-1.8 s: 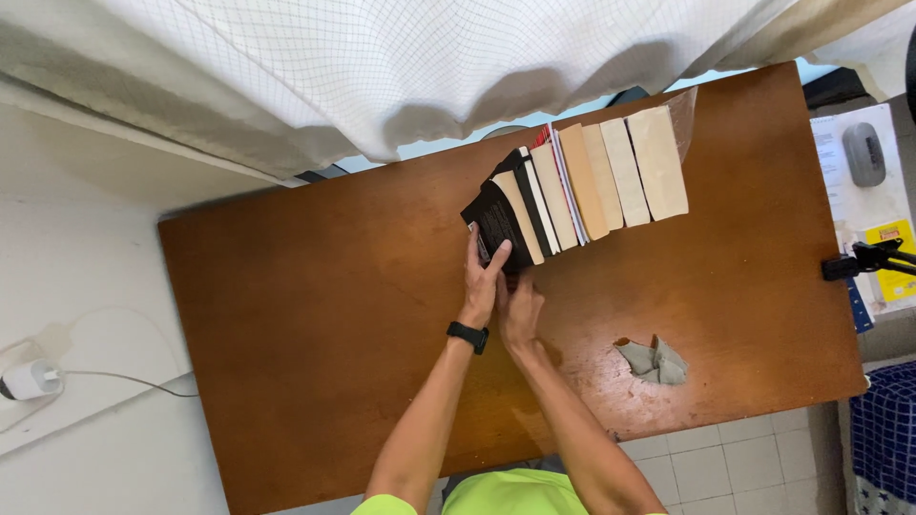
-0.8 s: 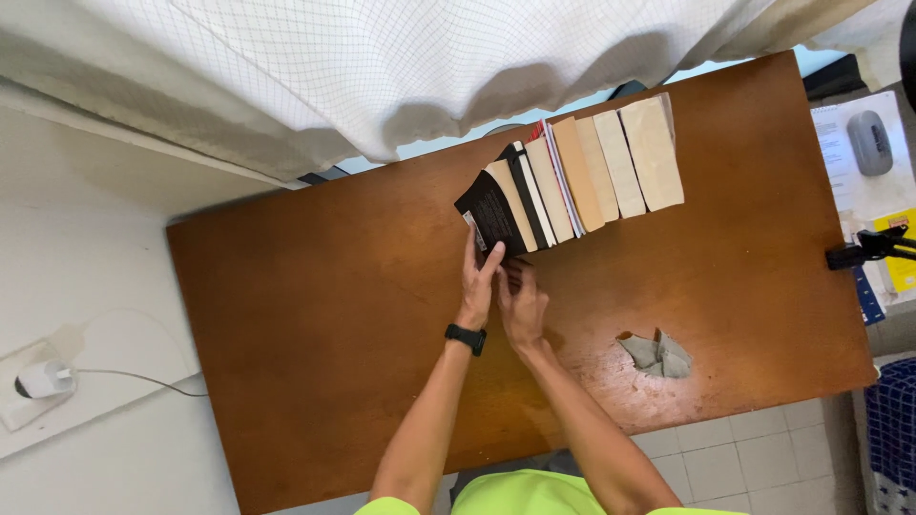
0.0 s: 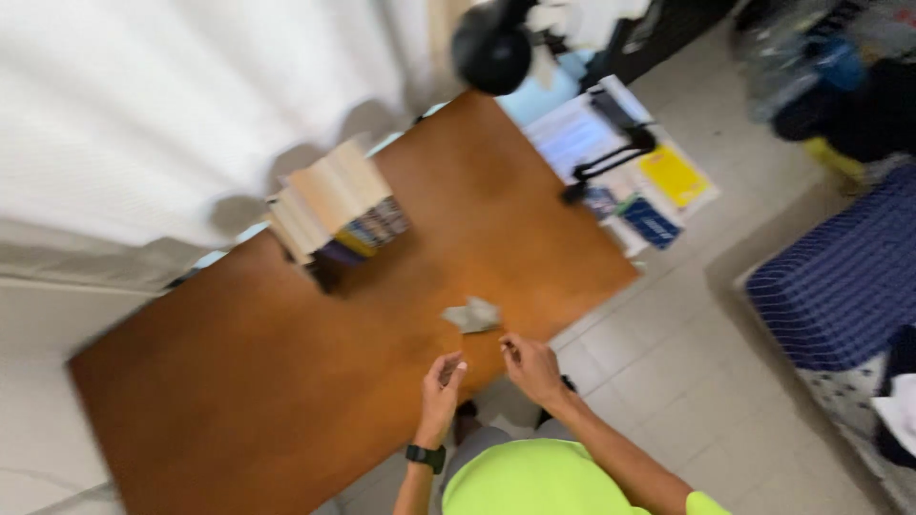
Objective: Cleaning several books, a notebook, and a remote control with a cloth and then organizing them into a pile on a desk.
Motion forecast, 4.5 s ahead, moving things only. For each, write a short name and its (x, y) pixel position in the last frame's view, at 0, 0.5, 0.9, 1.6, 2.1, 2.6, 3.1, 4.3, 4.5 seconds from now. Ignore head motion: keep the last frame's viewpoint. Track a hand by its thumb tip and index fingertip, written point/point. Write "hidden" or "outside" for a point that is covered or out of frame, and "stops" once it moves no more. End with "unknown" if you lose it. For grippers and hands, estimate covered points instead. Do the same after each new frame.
yellow paperback book: (673, 176) (673, 176) (673, 176) (673, 176) (658, 166) (664, 171) (727, 150) (493, 437) (461, 418)
left hand: (462, 365)/(462, 355) (674, 352)/(668, 343) (730, 278)/(721, 271) (695, 201)/(673, 199) (680, 190)/(650, 193) (681, 201)/(654, 197) (714, 182)/(686, 187) (470, 455)/(465, 425) (437, 440)/(441, 407)
right hand: (504, 348)/(504, 342) (710, 327)/(710, 324) (771, 265)/(769, 262) (716, 181)/(713, 178) (677, 181)/(677, 164) (675, 174)/(685, 171) (749, 151)/(758, 149) (493, 338)/(480, 322) (476, 320)/(473, 315)

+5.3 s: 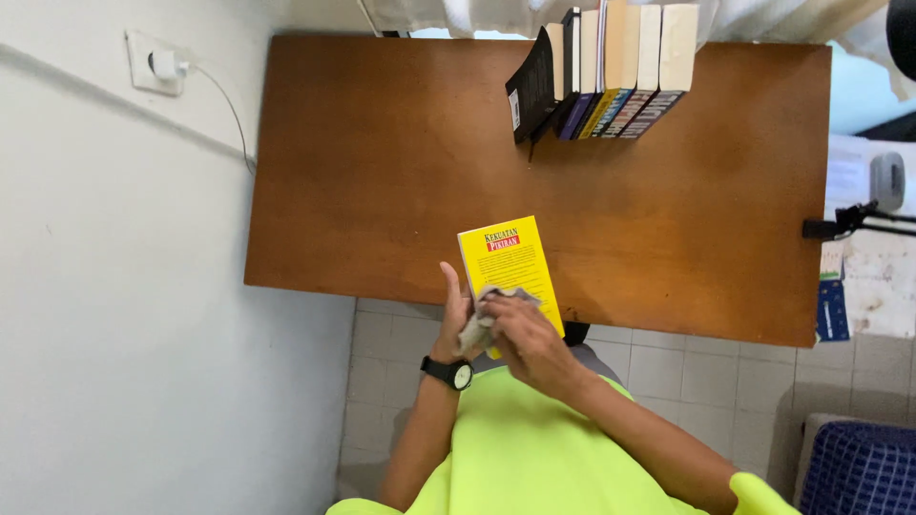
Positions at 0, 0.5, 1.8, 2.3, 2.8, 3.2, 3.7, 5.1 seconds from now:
yellow paperback book: (511, 279) (484, 265) (579, 284) (589, 302) (568, 281) (541, 256) (566, 287) (558, 296)
gray cleaning cloth: (490, 315) (476, 321) (629, 228) (641, 214) (615, 244) (589, 269) (607, 223) (558, 233)
left hand: (438, 269)/(505, 263) (414, 261)/(479, 246) (544, 289)/(537, 265) (572, 300)/(572, 284) (554, 286)/(555, 274) (533, 274)/(525, 264) (551, 298)/(542, 292) (520, 261)/(562, 250)
right hand: (493, 336)/(494, 326) (492, 338)/(476, 303) (641, 231)/(626, 250) (652, 218)/(632, 219) (615, 260)/(596, 263) (601, 285)/(589, 272) (628, 234)/(612, 223) (571, 256)/(565, 227)

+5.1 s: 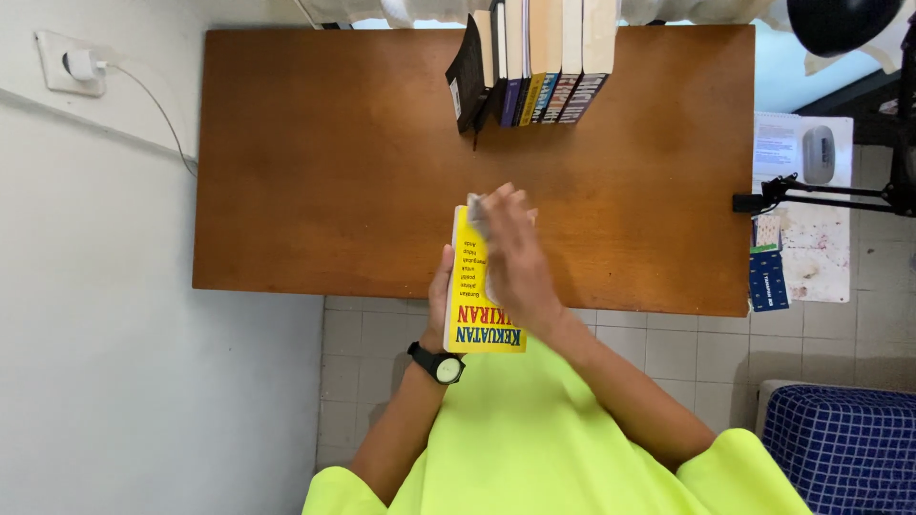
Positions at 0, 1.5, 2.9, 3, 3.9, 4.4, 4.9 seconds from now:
yellow paperback book: (485, 280) (520, 239) (510, 263) (504, 257) (474, 227) (430, 123) (448, 100)
gray cleaning cloth: (479, 217) (575, 262) (546, 239) (544, 249) (560, 250) stops
left hand: (447, 248)/(493, 234) (461, 251)/(460, 238) (482, 255)/(496, 248) (477, 249)/(488, 241) (448, 218)/(460, 216) (404, 127)/(397, 122) (437, 106)/(429, 108)
right hand: (496, 240)/(484, 210) (553, 254)/(552, 233) (535, 246)/(537, 219) (539, 245)/(537, 234) (502, 240)/(503, 217) (427, 153)/(436, 149) (440, 134)/(454, 123)

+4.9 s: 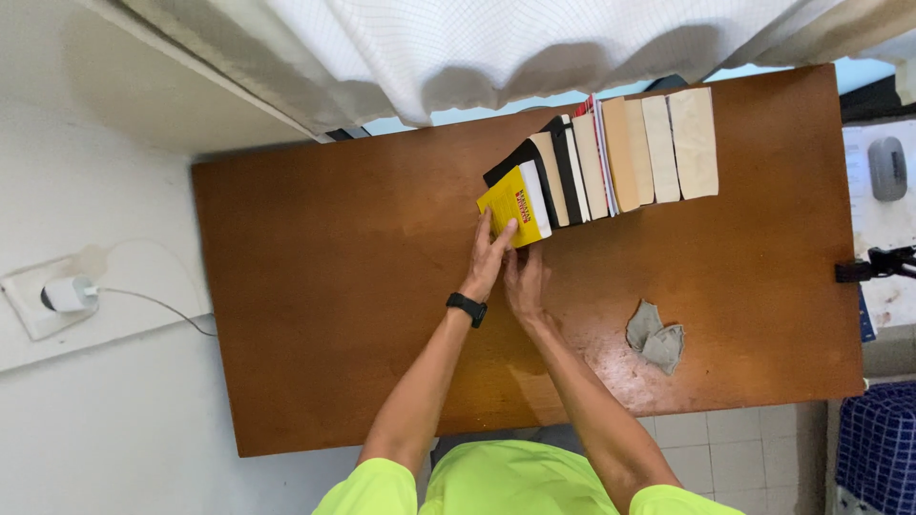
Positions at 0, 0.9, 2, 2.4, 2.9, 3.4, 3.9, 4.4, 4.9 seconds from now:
yellow paperback book: (515, 206) (516, 200) (512, 193) (550, 230) stops
left hand: (513, 226)/(486, 209) (515, 216)/(486, 201) (510, 230)/(489, 208) (510, 277)/(498, 255) (616, 368)/(612, 353) (868, 492)/(857, 474) outside outside outside
right hand: (513, 247)/(525, 230) (514, 244)/(523, 240) (515, 247)/(525, 246) (557, 296)/(559, 288) (683, 390)/(681, 379) outside outside outside (873, 320)/(892, 306)

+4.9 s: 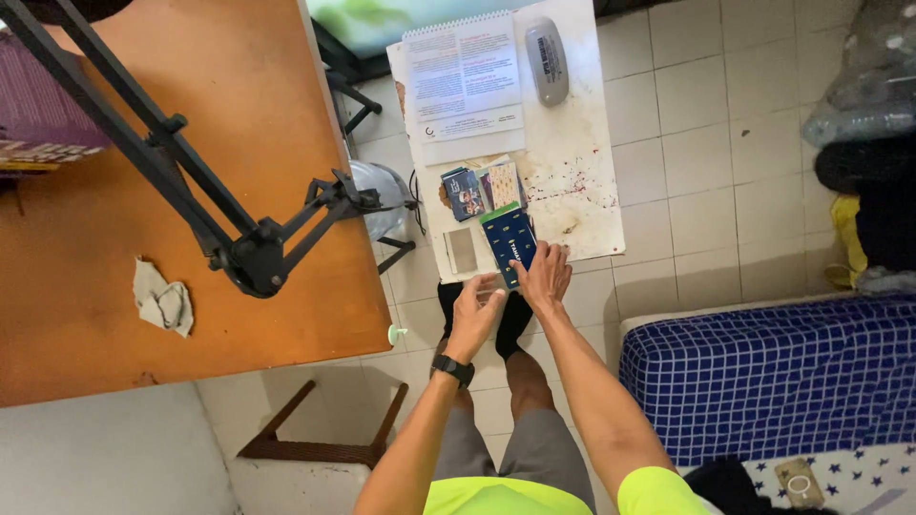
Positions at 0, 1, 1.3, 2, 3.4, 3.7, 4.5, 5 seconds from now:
dark blue passbook: (512, 248) (487, 297) (273, 399) outside outside outside outside outside
gray cleaning cloth: (162, 299) (162, 299) (162, 299) (139, 280) outside outside outside outside
left hand: (501, 292)/(493, 275) (458, 325)/(442, 294) (249, 401)/(268, 389) outside outside outside outside outside
right hand: (513, 261)/(538, 245) (504, 311)/(517, 313) (290, 407)/(302, 403) (146, 317)/(135, 299) outside outside outside outside

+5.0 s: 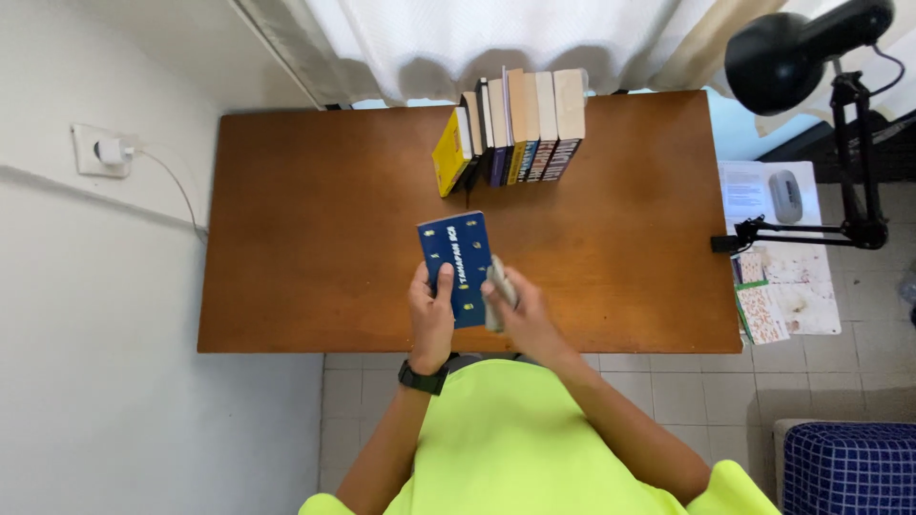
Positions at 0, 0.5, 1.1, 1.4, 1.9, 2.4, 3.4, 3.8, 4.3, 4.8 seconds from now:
dark blue passbook: (458, 269) (481, 291) (444, 265) (462, 282) (464, 270) (483, 275) (428, 266) (420, 192) (428, 158) (434, 158)
gray cleaning cloth: (498, 290) (485, 267) (478, 308) (546, 252) (504, 266) (491, 250) (511, 273) (525, 288) stops
left hand: (447, 264)/(457, 262) (464, 280)/(496, 264) (435, 253)/(450, 264) (459, 272)/(463, 289) (457, 257)/(465, 254) (460, 265)/(505, 245) (425, 264)/(436, 268) (421, 211)/(418, 192) (425, 173)/(426, 159) (431, 175)/(430, 160)
right hand: (489, 283)/(489, 287) (479, 268)/(487, 225) (479, 269)/(477, 253) (532, 244)/(525, 235) (508, 255)/(494, 247) (483, 271)/(483, 232) (504, 279)/(498, 255) (423, 231)/(420, 204) (428, 185)/(429, 179) (436, 185)/(440, 184)

